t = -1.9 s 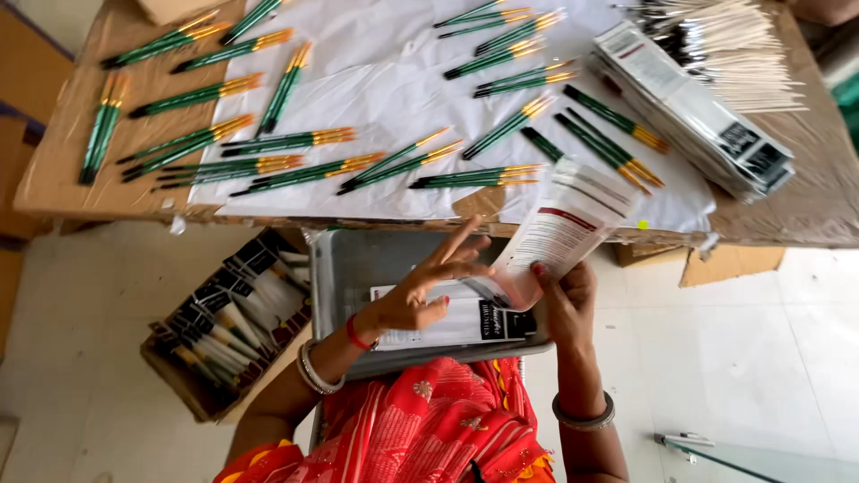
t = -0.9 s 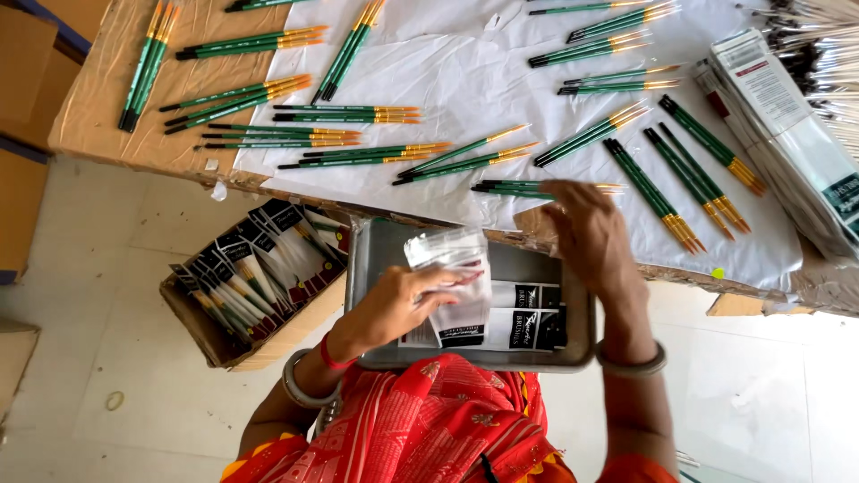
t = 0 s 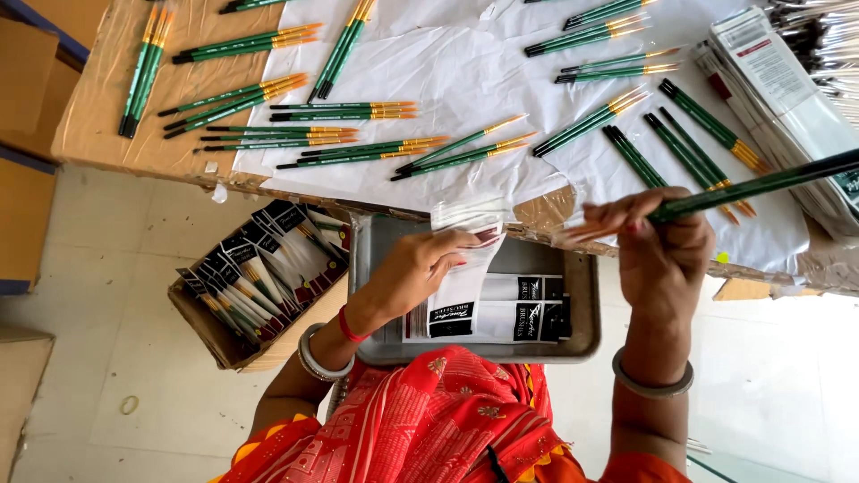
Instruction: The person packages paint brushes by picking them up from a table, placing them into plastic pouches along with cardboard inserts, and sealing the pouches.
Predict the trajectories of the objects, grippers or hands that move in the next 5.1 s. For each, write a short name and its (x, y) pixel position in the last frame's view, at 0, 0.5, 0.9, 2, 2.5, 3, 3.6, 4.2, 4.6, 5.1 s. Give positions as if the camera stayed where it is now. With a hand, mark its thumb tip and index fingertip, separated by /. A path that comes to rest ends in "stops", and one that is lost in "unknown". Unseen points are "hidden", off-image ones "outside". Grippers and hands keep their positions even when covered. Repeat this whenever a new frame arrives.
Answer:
bunch of green paint brushes: (711, 200) (588, 191) (543, 206) hidden (449, 287) stops
bunch of green paint brushes: (644, 169) (644, 169) (644, 169) (644, 169) (644, 169) (644, 169) (653, 175) (753, 204) hidden hidden
plastic pouch with printed insert: (463, 271) (471, 273) (471, 277) (479, 254) (471, 312) stops
plastic pouch with printed insert: hidden hidden hidden (442, 191) (434, 199) (474, 269) (523, 253) (547, 238) (552, 244) (541, 228)
left hand: (463, 261)/(472, 241) (483, 259)/(477, 248) (483, 253)/(473, 246) (450, 225)/(448, 169) (441, 223)/(439, 170) (480, 297)/(482, 267) (516, 269)/(519, 250) (522, 244)/(550, 226) (520, 226)/(531, 211) (532, 241)/(559, 211)
right hand: (630, 216)/(635, 214) (560, 183)/(573, 159) (562, 173)/(599, 119) (486, 255)/(478, 249) (498, 250)/(484, 228) (512, 250)/(503, 254) (654, 184)/(658, 179) (631, 201)/(627, 191) (599, 192)/(579, 183) (542, 254)/(584, 205)

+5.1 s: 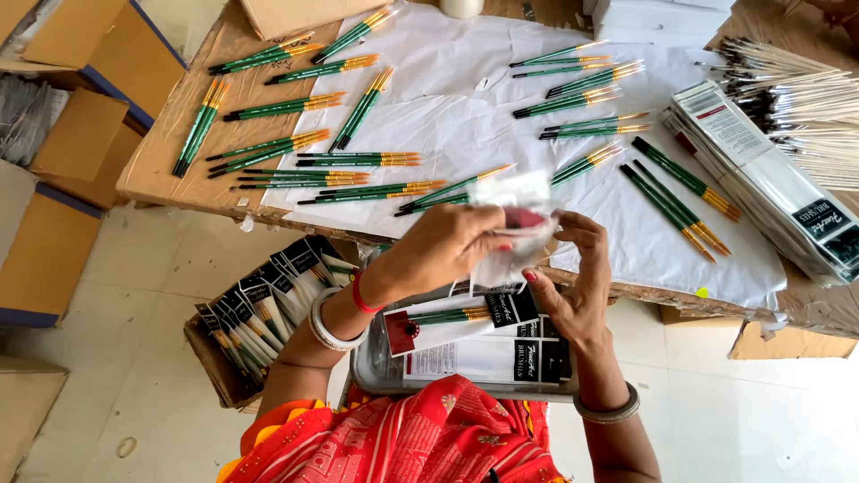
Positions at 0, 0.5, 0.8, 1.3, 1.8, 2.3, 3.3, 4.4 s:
bunch of green paint brushes: (674, 209) (674, 209) (674, 209) (674, 209) (663, 209) (711, 219) (524, 222) hidden
plastic pouch with printed insert: (510, 235) (507, 246) (510, 263) (483, 339) (483, 339) (483, 339) (483, 339) hidden
plastic pouch with printed insert: hidden (453, 287) (437, 238) (477, 276) (485, 284) (527, 247) (523, 251) (472, 347)
left hand: (512, 256)/(532, 230) (500, 226)/(494, 203) (436, 233)/(477, 188) (488, 293)/(498, 261) (493, 312)/(499, 297) (523, 282)/(537, 246) (505, 247)/(502, 237) (484, 259)/(501, 222)
right hand: (524, 270)/(558, 229) (496, 280)/(507, 253) (523, 290)/(523, 273) (521, 250)/(506, 270) (653, 216)/(675, 208) (674, 228)/(675, 214) (563, 248)/(595, 222) (519, 256)/(510, 245)

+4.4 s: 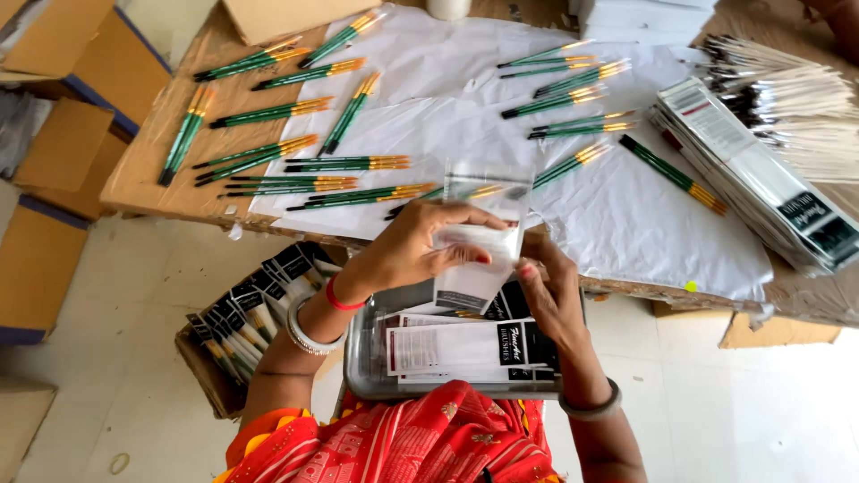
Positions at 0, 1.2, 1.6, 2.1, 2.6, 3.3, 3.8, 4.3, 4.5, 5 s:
bunch of green paint brushes: (672, 173) (795, 216) (682, 247) (536, 217) hidden hidden hidden hidden hidden hidden
bunch of green paint brushes: (423, 201) (423, 201) (423, 201) (423, 201) (423, 201) (423, 201) (423, 201) (423, 201) (446, 195) (537, 177)
plastic pouch with printed insert: (481, 241) (509, 247) (524, 256) (509, 253) (489, 246) (479, 289) (461, 342) stops
plastic pouch with printed insert: hidden hidden hidden hidden hidden (428, 288) (471, 286) (471, 307) (461, 294) (453, 245)
left hand: (486, 262)/(504, 224) (502, 281)/(511, 253) (501, 273)/(503, 265) (489, 265)/(506, 252) (477, 250)/(477, 239) (422, 277)/(435, 254) (475, 307)/(487, 260) (466, 339)/(471, 328) (461, 334)/(463, 323) (447, 288)/(456, 251)
right hand: (522, 259)/(512, 247) (737, 215)/(728, 210) (605, 242)/(606, 238) (560, 230)/(571, 179) (552, 281)/(547, 240) (498, 319)/(495, 299) (501, 268)/(486, 270) (469, 205)/(464, 176) (477, 214)/(465, 199) (529, 215)/(519, 207)

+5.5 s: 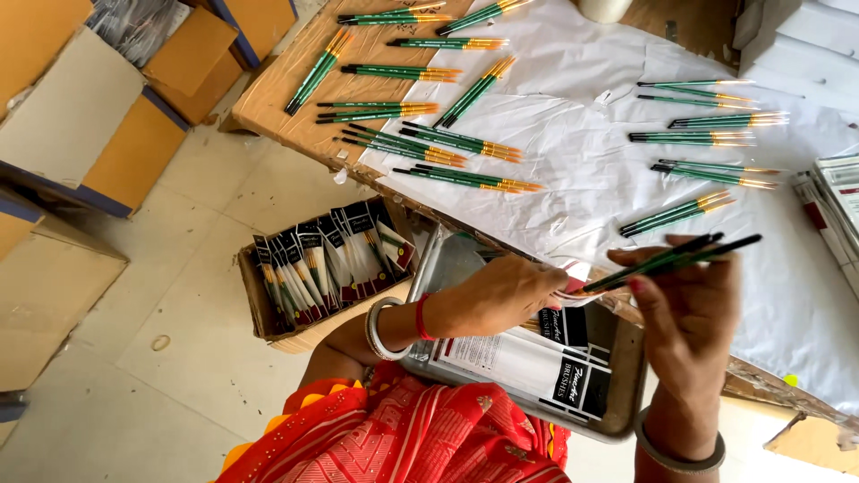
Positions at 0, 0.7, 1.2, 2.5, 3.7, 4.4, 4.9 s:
bunch of green paint brushes: (468, 178) (468, 178) (468, 178) (472, 187) (601, 225) hidden hidden
plastic pouch with printed insert: (570, 288) (565, 278) (564, 298) (517, 298) (517, 298) (517, 298) hidden
plastic pouch with printed insert: hidden hidden hidden (522, 336) (538, 235) (560, 244) (482, 315)
left hand: (552, 300)/(554, 287) (549, 283)/(555, 274) (531, 294)/(533, 260) (497, 332)/(502, 321) (561, 246)/(576, 223) (561, 265)/(561, 253) (670, 262)/(691, 254)
right hand: (631, 277)/(654, 247) (592, 306)/(599, 277) (563, 320)/(573, 297) (494, 204)/(484, 191) (615, 204)/(614, 169) (572, 280)/(627, 235) (581, 327)/(596, 298)

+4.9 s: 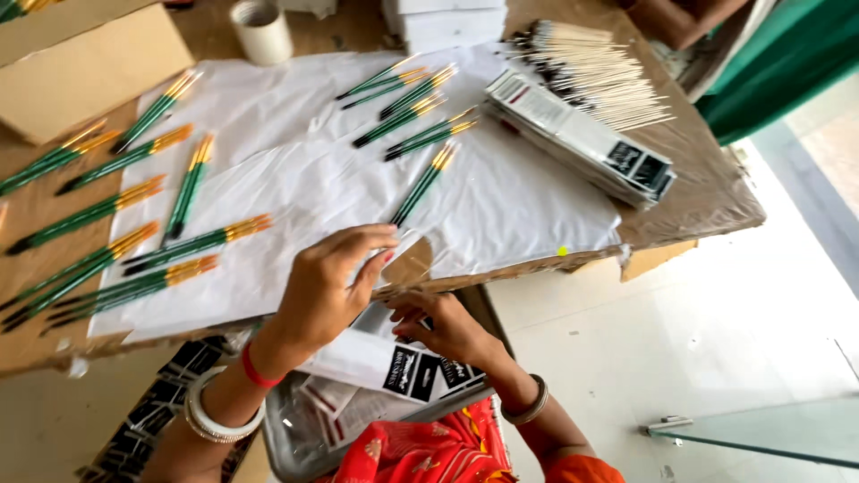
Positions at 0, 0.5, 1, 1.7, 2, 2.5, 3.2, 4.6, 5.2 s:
bunch of green paint brushes: (423, 185) (423, 185) (423, 185) (423, 185) (423, 185) (423, 185) (423, 185) (450, 191) (505, 173)
plastic pouch with printed insert: (577, 131) (576, 109) (560, 102) (608, 90) (633, 148) (453, 313) (387, 362) (390, 318) (387, 328)
left hand: (382, 255)/(387, 241) (621, 156)/(623, 160) (640, 162)/(635, 153) (670, 88)/(674, 82) (620, 173)/(667, 162) (454, 316)/(446, 260) (399, 363)/(385, 327) (377, 305)/(379, 291) (370, 307)/(375, 284)
right hand: (401, 332)/(396, 300) (635, 194)/(653, 168) (641, 191)/(648, 171) (592, 174)/(624, 145) (669, 219)/(611, 186) (470, 321)/(469, 294) (415, 304)/(412, 320) (445, 204)/(429, 197) (483, 202)/(474, 197)

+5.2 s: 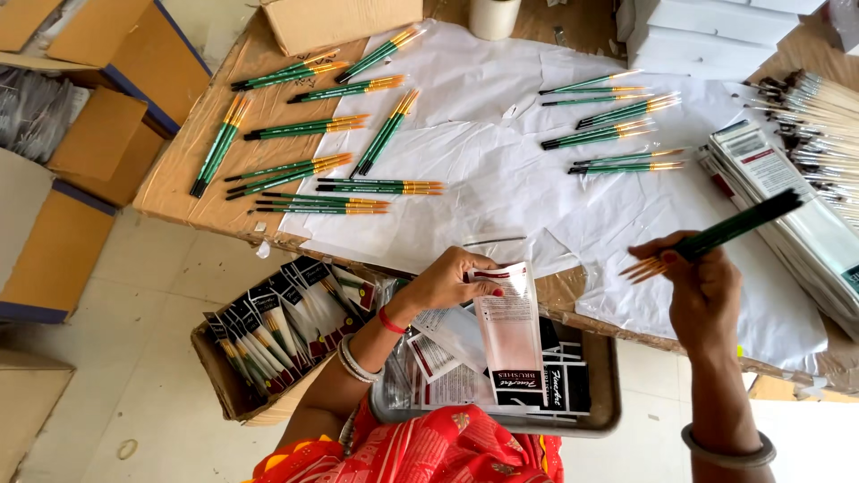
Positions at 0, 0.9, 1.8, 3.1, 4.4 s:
bunch of green paint brushes: (711, 236) (615, 269) (527, 289) hidden hidden
bunch of green paint brushes: (627, 162) (627, 162) (627, 162) (627, 162) (599, 237)
plastic pouch with printed insert: (507, 322) (515, 332) (525, 292) (487, 355) (487, 355)
plastic pouch with printed insert: hidden hidden hidden (502, 285) (529, 299)
left hand: (499, 296)/(512, 277) (521, 316)/(521, 301) (516, 310)/(498, 301) (493, 302)/(496, 288) (514, 305)/(529, 289)
right hand: (670, 254)/(664, 246) (581, 288)/(598, 254) (542, 323)/(573, 297) (589, 225)/(582, 214) (565, 270)/(559, 255)

